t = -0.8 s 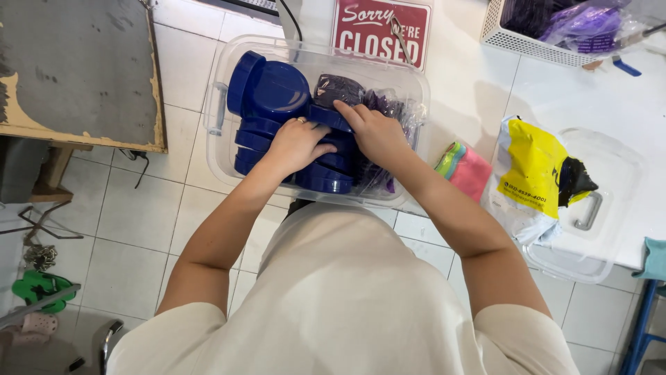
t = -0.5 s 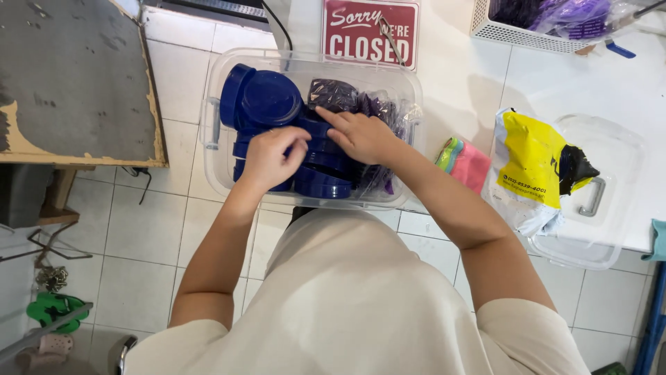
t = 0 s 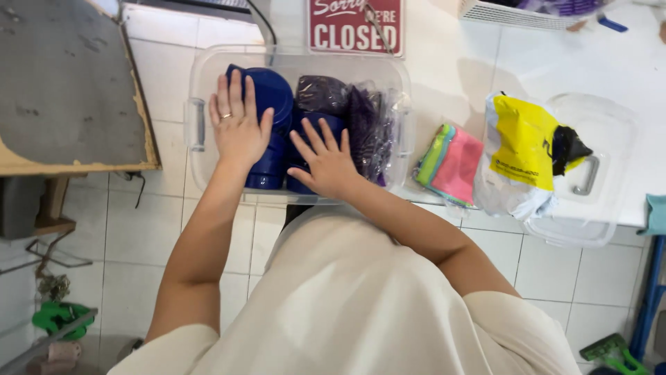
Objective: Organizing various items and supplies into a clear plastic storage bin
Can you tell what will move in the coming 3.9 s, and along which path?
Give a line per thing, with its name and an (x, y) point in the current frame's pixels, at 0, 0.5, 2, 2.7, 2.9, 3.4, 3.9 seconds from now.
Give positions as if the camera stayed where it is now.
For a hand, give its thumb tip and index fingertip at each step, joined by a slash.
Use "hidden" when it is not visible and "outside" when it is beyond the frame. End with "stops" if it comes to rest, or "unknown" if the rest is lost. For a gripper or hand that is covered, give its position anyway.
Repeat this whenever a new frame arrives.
yellow and white plastic mailer bag: (523, 153) (523, 153) (536, 155) (515, 141) (490, 150) stops
round dark blue plastic lid: hidden hidden hidden outside (531, 81) (320, 173) (319, 156)
left hand: (272, 112)/(248, 80) (329, 140)/(316, 95) (477, 214)/(499, 195) (463, 193)/(485, 173) (386, 158)/(406, 149) (319, 205)/(312, 156) (322, 211)/(328, 166)
right hand: (290, 169)/(294, 127) (425, 139)/(433, 117) (526, 162)/(553, 164) outside (531, 120)/(568, 97) (347, 201)/(326, 163) (403, 162)/(424, 125)

